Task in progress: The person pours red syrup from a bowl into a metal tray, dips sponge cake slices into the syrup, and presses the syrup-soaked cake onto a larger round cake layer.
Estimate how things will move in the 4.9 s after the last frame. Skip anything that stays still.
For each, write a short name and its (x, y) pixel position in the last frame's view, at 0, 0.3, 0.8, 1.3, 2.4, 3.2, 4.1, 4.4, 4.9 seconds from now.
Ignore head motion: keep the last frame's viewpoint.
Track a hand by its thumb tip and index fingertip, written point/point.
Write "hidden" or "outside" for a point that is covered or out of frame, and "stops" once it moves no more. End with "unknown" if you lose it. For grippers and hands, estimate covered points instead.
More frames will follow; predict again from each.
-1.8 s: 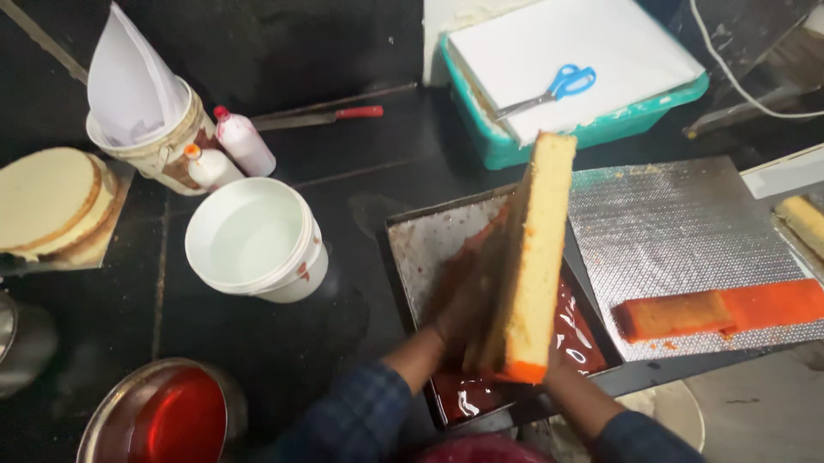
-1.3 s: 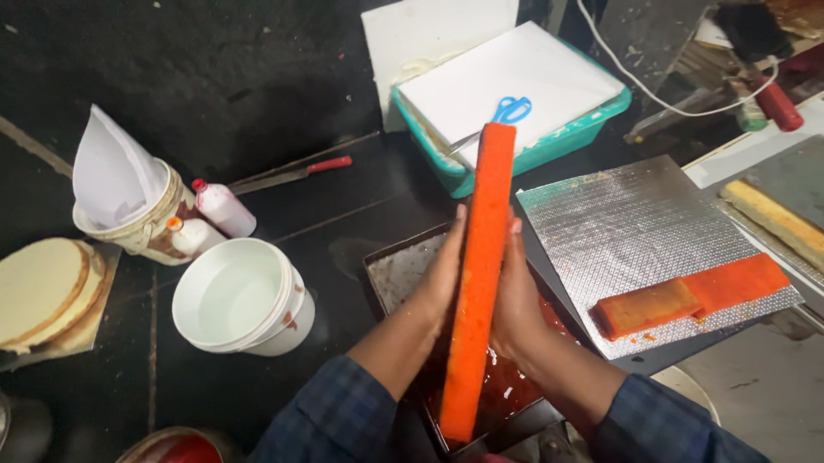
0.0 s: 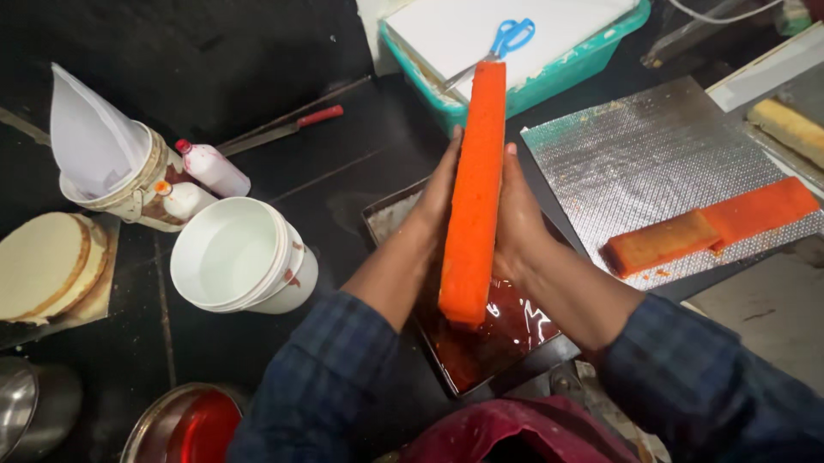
large square sponge cake slab: (474, 195) (459, 196) (429, 211) (375, 256) (631, 163) (681, 109) (656, 85) stops
left hand: (457, 128)/(504, 145) (435, 156)/(482, 168) (389, 210)/(441, 204) (300, 239)/(363, 213) (488, 158)/(541, 144) (582, 138)/(560, 133) (581, 183)/(561, 193) (588, 194)/(574, 205) (659, 194)/(657, 156)
right hand: (513, 145)/(462, 154) (497, 184)/(479, 175) (453, 215)/(469, 185) (416, 228)/(433, 192) (697, 136)/(669, 129) (722, 111)/(712, 104) (760, 141)/(748, 142) (743, 136)/(735, 138) (716, 197)/(699, 160)

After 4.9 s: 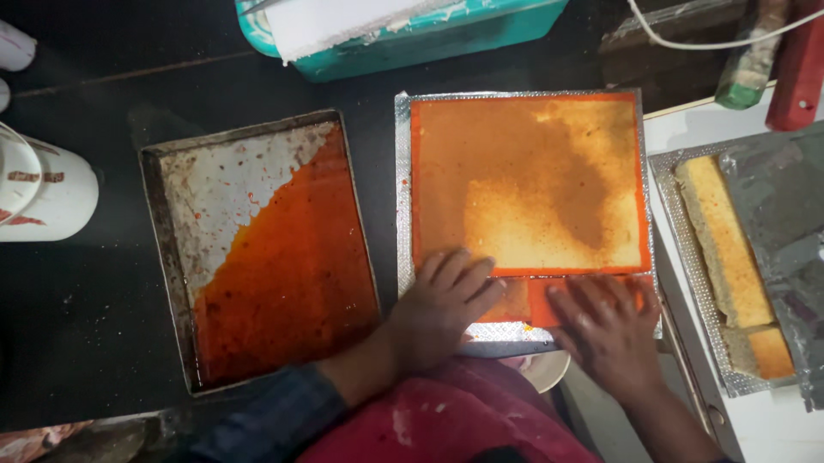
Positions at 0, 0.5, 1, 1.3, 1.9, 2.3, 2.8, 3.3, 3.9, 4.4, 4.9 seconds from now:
large square sponge cake slab: (529, 184) (529, 184) (528, 196) (526, 200) (514, 207) (512, 205) (560, 196) stops
rectangular metal tray: (264, 251) (264, 251) (264, 251) (264, 251) (264, 251) (264, 251) (264, 251) (264, 251) (227, 291) (237, 284) (177, 338)
left hand: (472, 331)/(495, 281) (479, 329)/(494, 261) (510, 148)/(491, 92) (509, 146)/(491, 98) (445, 176)/(417, 127) (393, 257)/(390, 219) (466, 344)/(497, 289) (289, 341)/(243, 276) (118, 311)/(104, 303) (146, 261)/(157, 265) (26, 334)/(95, 316)
right hand: (556, 334)/(562, 286) (569, 315)/(603, 252) (554, 151)/(586, 87) (554, 152)/(584, 97) (728, 181)/(684, 135) (687, 305)/(655, 240) (562, 347)/(570, 290) (540, 375)/(577, 327) (332, 396)/(351, 373) (311, 385)/(321, 377) (287, 423)/(297, 413)

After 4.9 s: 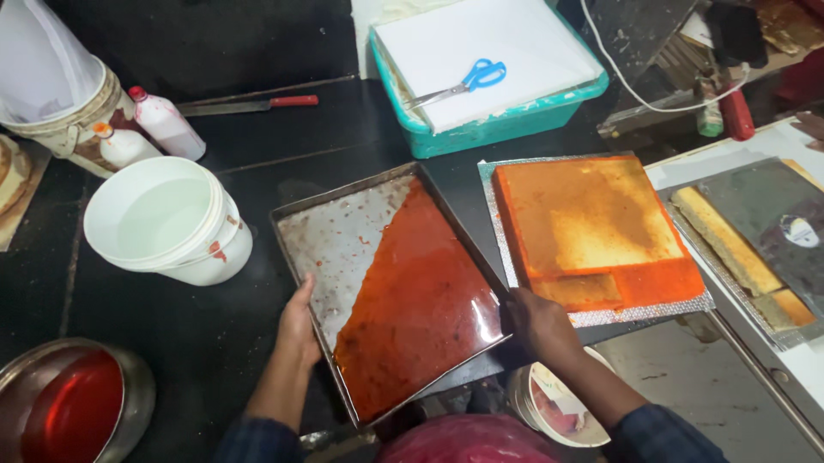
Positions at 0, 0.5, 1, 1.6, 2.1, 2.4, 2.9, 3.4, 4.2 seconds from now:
rectangular metal tray: (393, 289) (394, 300) (419, 281) (468, 242) (506, 215) (527, 210) (536, 188) (543, 181) (553, 160)
left hand: (311, 275)/(336, 276) (295, 303)/(325, 287) (327, 291)/(355, 274) (394, 255)/(404, 237) (451, 218)/(451, 206) (477, 205)/(477, 196) (497, 177)/(491, 173) (510, 168)/(502, 163) (525, 139)/(515, 137)
right hand: (510, 303)/(512, 300) (540, 286)/(538, 277) (633, 303)/(617, 299) (672, 360)/(684, 320) (641, 314)/(652, 256) (637, 311)/(643, 249) (630, 276)/(637, 220) (627, 255)/(638, 202) (629, 218)/(647, 187)

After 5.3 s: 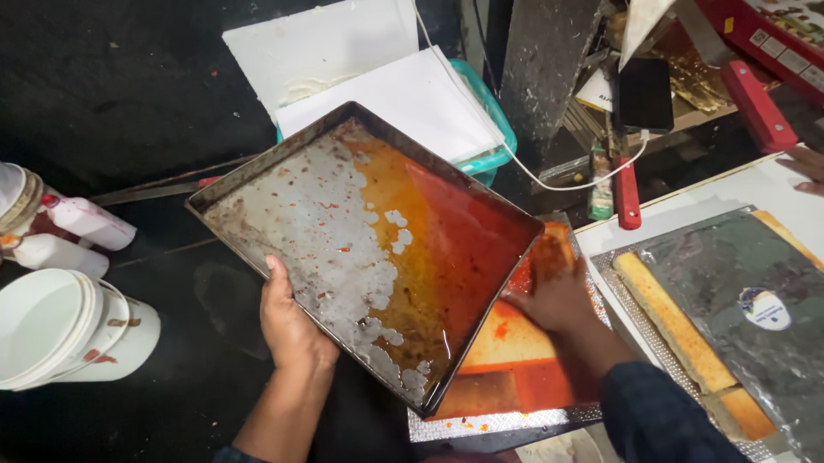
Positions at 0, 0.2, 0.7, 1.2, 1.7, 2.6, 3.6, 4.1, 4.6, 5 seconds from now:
rectangular metal tray: (367, 251) (368, 249) (369, 245) (367, 243) (358, 246) (330, 262) (305, 272) (289, 276) (283, 283) (279, 286)
left hand: (268, 259)/(296, 243) (269, 257)/(297, 241) (272, 253)/(299, 241) (273, 254)/(299, 240) (262, 261)/(289, 247) (225, 285)/(257, 271) (196, 302)/(231, 283) (176, 316)/(209, 290) (168, 324)/(198, 294) (165, 329)/(194, 297)
right hand: (498, 291)/(531, 241) (497, 284)/(527, 238) (496, 289)/(533, 234) (492, 286)/(529, 230) (493, 287)/(517, 229) (470, 301)/(480, 245) (455, 307)/(460, 248) (443, 305)/(446, 255) (438, 312)/(431, 260) (442, 311)/(428, 256)

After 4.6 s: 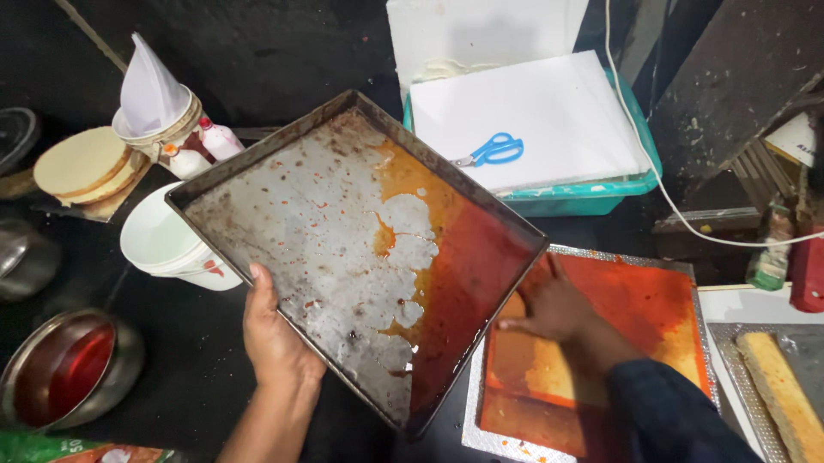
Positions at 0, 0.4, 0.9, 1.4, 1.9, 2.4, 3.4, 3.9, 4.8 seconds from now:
rectangular metal tray: (360, 255) (356, 256) (353, 258) (352, 266) (351, 266) (358, 276) (346, 289) (349, 300) (379, 304)
left hand: (252, 266)/(284, 243) (249, 269)/(280, 245) (249, 273)/(281, 250) (244, 281)/(279, 255) (246, 284)/(282, 259) (249, 289)/(286, 267) (237, 306)/(273, 281) (240, 316)/(276, 292) (265, 302)/(300, 284)
right hand: (502, 323)/(510, 267) (507, 324)/(508, 263) (504, 328)/(512, 277) (505, 341)/(506, 277) (504, 340)/(504, 276) (506, 367)/(505, 297) (500, 393)/(496, 316) (504, 418)/(509, 338) (513, 402)/(539, 349)

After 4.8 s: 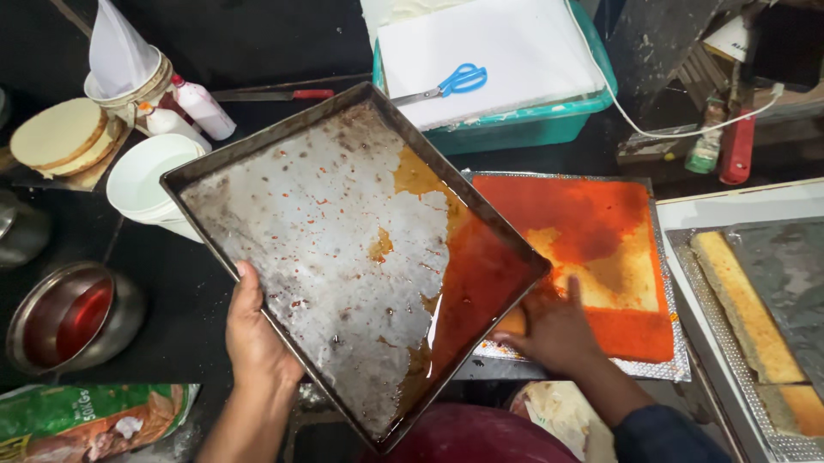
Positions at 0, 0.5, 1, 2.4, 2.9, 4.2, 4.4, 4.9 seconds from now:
rectangular metal tray: (357, 257) (372, 245) (367, 231) (395, 232) (402, 235) (416, 213) (416, 208) (415, 196)
left hand: (239, 264)/(274, 245) (257, 246)/(291, 226) (254, 233)/(291, 219) (280, 230)/(316, 218) (288, 226)/(324, 213) (310, 198)/(343, 186) (311, 193)/(343, 183) (315, 184)/(347, 176)
right hand: (497, 339)/(520, 289) (510, 337)/(540, 272) (504, 310)/(527, 256) (531, 351)/(566, 303) (534, 359)/(579, 305) (558, 347)/(606, 291) (559, 331)/(607, 272) (562, 303)/(607, 260)

